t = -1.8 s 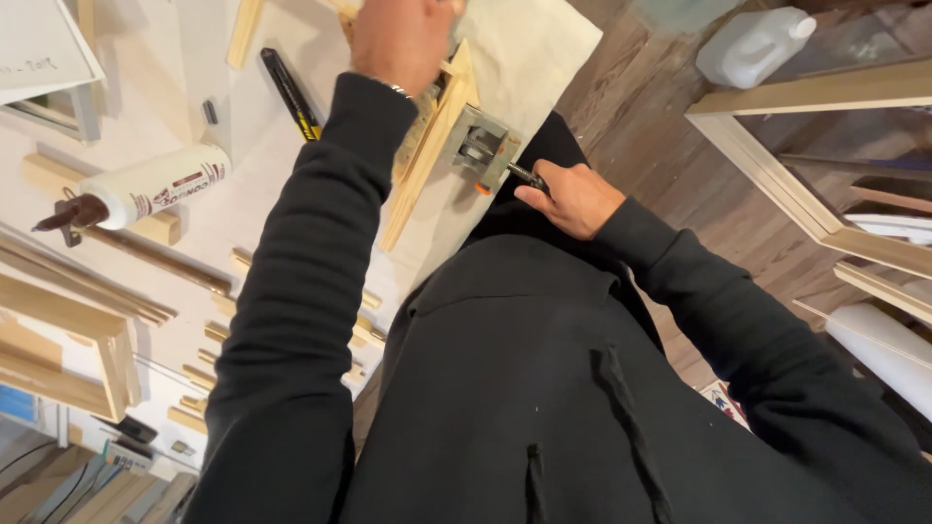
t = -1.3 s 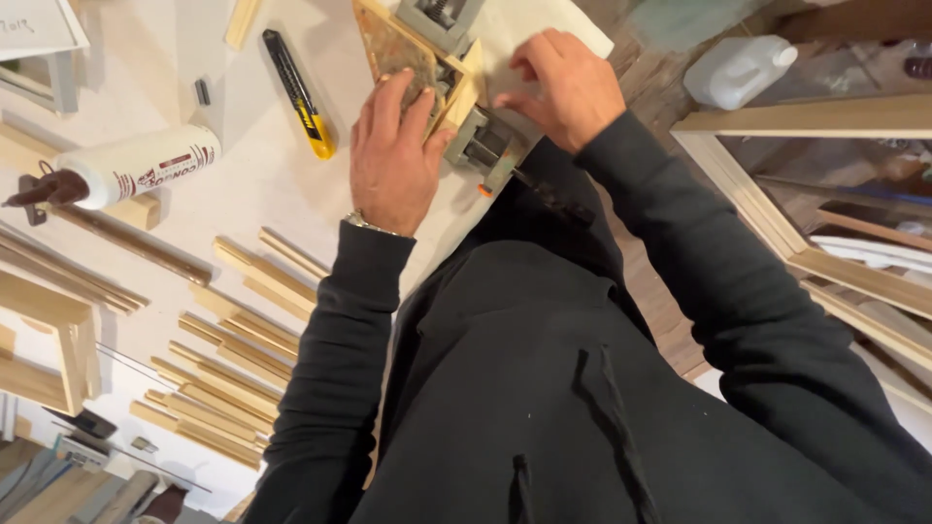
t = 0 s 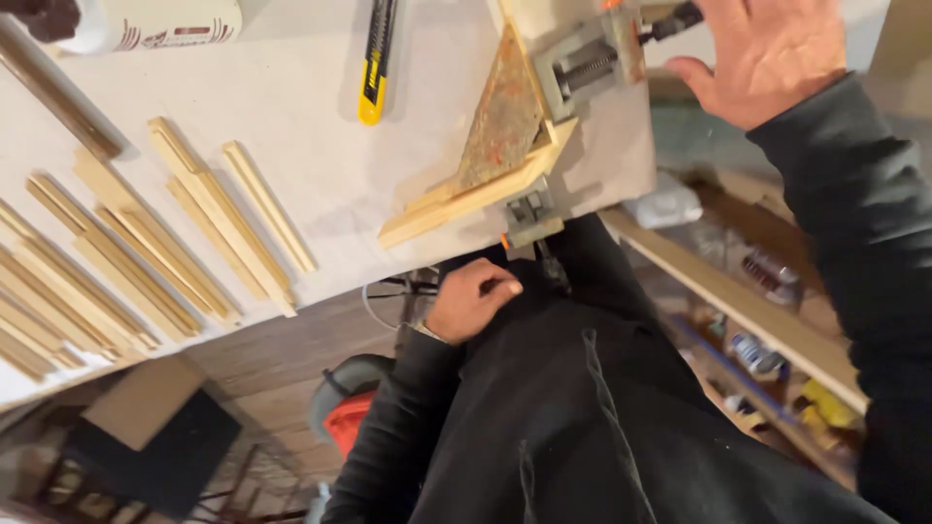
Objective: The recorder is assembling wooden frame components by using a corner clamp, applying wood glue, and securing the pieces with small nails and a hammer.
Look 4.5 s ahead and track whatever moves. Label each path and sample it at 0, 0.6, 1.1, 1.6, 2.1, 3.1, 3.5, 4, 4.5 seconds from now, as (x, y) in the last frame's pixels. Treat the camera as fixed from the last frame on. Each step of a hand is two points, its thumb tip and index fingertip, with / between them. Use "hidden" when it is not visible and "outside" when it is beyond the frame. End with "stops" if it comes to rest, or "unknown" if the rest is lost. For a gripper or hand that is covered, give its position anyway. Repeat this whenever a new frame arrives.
gray metal corner clamp: (550, 138) (575, 140) (578, 131) (583, 116) (549, 116) stops
small gray strip of nails: hidden hidden hidden hidden hidden (501, 232) (474, 263) (378, 281) (368, 297)
left hand: (516, 285)/(509, 277) (601, 287)/(596, 274) (578, 250)/(562, 253) (587, 242)/(557, 239) (511, 254)/(517, 252) (412, 227)/(388, 197) (402, 214)/(399, 190) (394, 277)/(383, 261) (391, 286)/(385, 275)
right hand: (677, 64)/outside (710, 46)/(734, 32) (714, 50)/(740, 35) (701, 58)/(728, 32) outside (528, 211)/(520, 197) (491, 253)/(485, 235) (421, 251)/(421, 244) (405, 278)/(420, 267)

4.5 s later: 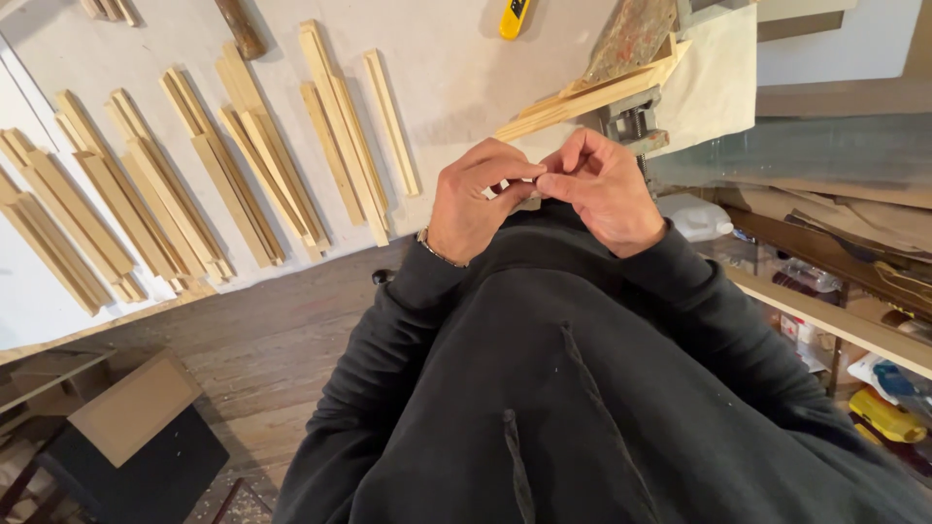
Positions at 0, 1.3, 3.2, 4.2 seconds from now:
wooden-handled hammer: (236, 23) (236, 23) hidden (749, 99)
small gray strip of nails: (530, 179) (527, 187) hidden (551, 32)
left hand: (530, 190)/(538, 167) (527, 199)/(526, 185) (375, 262)/(366, 257) (710, 177)/(712, 163)
right hand: (548, 180)/(566, 168) (540, 190)/(562, 179) outside (700, 190)/(696, 183)

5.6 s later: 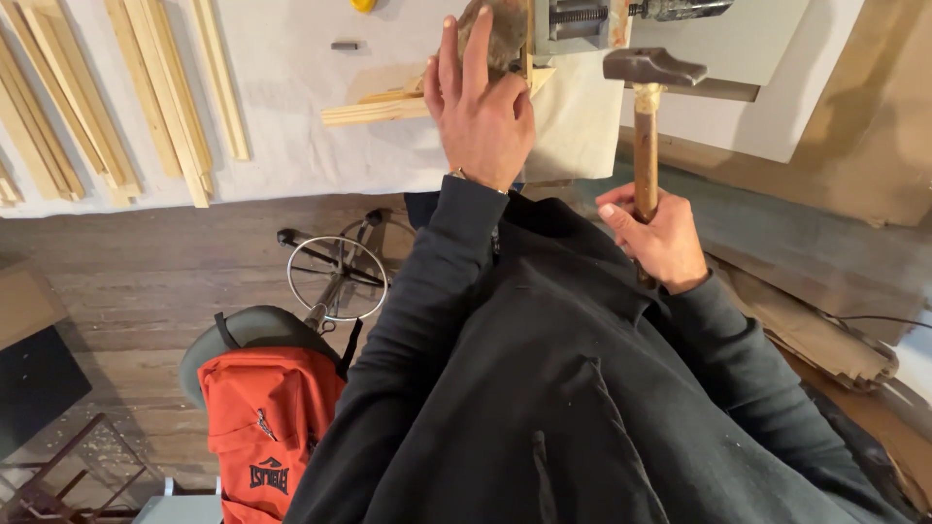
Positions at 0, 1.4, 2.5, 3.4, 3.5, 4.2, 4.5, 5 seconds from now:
wooden-handled hammer: (645, 138) (572, 133) (623, 142) (620, 162) (620, 161) (615, 161) (609, 156) (576, 138)
left hand: (518, 92)/(517, 102) (511, 84)/(512, 88) (513, 77)/(508, 86) (516, 94)/(514, 103) stops
right hand: (604, 210)/(604, 206) (588, 195)/(601, 145) (617, 208)/(632, 177) (617, 217)/(629, 190) (617, 217)/(630, 189) (614, 219)/(627, 192) (610, 215)/(623, 187) (587, 204)/(598, 158)

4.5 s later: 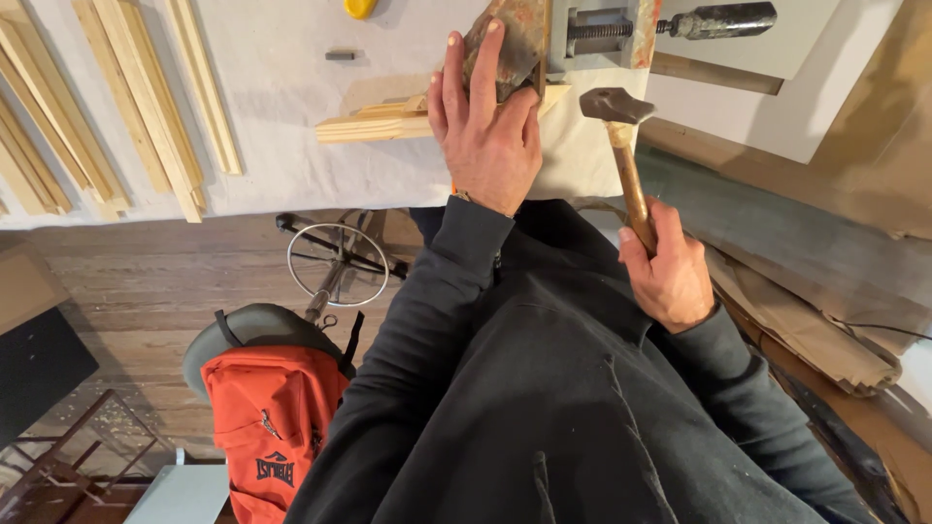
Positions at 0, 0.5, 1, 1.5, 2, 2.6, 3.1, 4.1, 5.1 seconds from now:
wooden-handled hammer: (628, 167) (594, 154) (640, 154) (673, 171) (611, 173) (598, 181) (602, 165) (575, 168) (372, 188)
left hand: (529, 99)/(526, 109) (529, 96)/(527, 104) (530, 98)/(526, 109) (525, 42)/(493, 8) (533, 34)/(504, 9) (529, 34)/(499, 3) (529, 35)/(509, 10) (526, 35)/(497, 0) (411, 230)/(429, 181)
right hand: (625, 232)/(642, 202) (602, 224)/(617, 176) (625, 237)/(634, 210) (656, 271)/(663, 249) (626, 275)/(646, 223) (615, 278)/(629, 233) (617, 270)/(634, 226) (612, 254)/(622, 214) (459, 301)/(476, 265)

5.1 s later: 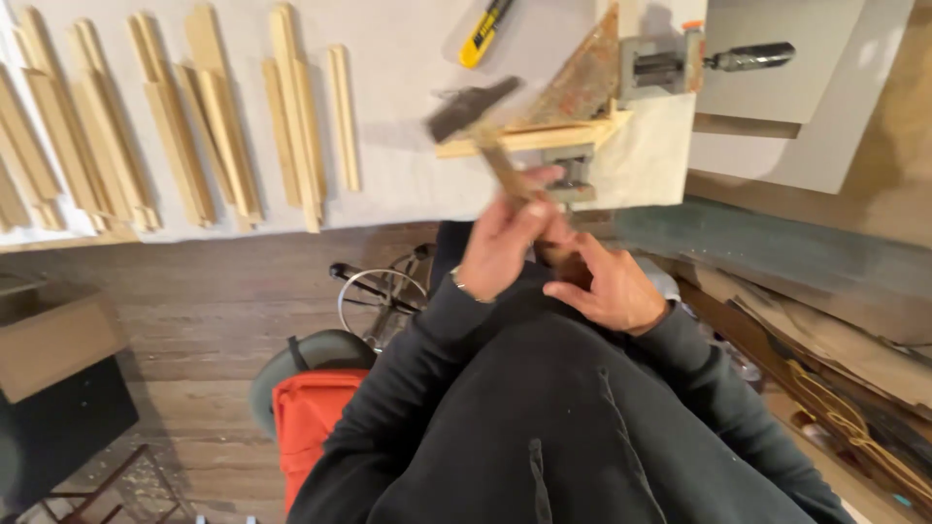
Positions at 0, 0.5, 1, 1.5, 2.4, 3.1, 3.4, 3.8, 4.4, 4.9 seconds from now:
gray metal corner clamp: (612, 109) (612, 109) (612, 109) (612, 109) (543, 172) (531, 173) stops
wooden-handled hammer: (505, 172) outside outside outside hidden hidden hidden hidden hidden hidden
left hand: (533, 207)/(545, 171) outside outside (527, 258)/(526, 238) (462, 245)/(444, 238) (451, 265)/(444, 243) (435, 260)/(418, 243) (409, 235)/(415, 247) (405, 243)/(410, 252) (394, 226)/(411, 257)
right hand: (556, 285)/(570, 254) (505, 247)/(513, 236) (549, 253)/(553, 248) (741, 78)/(769, 19) (622, 231)/(641, 237) (627, 236)/(656, 222) (677, 222)/(642, 244) (655, 235)/(651, 230) (662, 226)/(649, 228) (662, 234)/(658, 224)

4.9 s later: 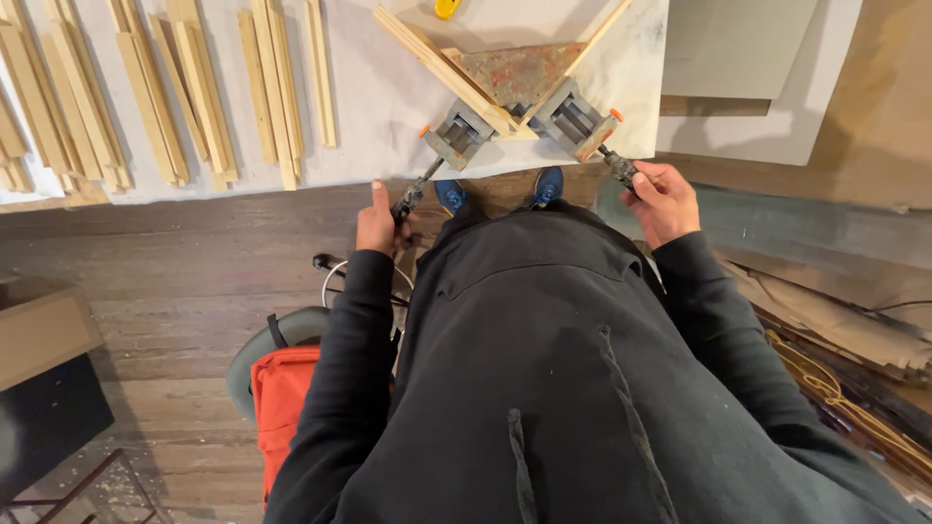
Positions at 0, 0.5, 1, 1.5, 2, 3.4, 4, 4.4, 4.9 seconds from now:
paint-mottled triangular block: (515, 71) (515, 71) (515, 71) (525, 63) outside stops
L-shaped wooden frame piece: (568, 70) (568, 70) (568, 70) (568, 70) (568, 70) (532, 108) (517, 119) (522, 122) (504, 94)
left hand: (379, 182)/(397, 216) (496, 147)/(451, 96) (494, 140)/(460, 103) (495, 144)/(461, 102) (494, 96)/(458, 48) (516, 144)/(522, 126) (496, 170)/(501, 154) (500, 175)/(498, 155) (461, 167)/(452, 145)
right hand: (643, 176)/(638, 168) (539, 133)/(582, 82) (551, 132)/(586, 77) (534, 97)/(536, 27) (611, 37)/(598, 24) (548, 109)/(556, 80) (541, 120)/(537, 103) (532, 130)/(541, 111) (561, 134)/(551, 105)

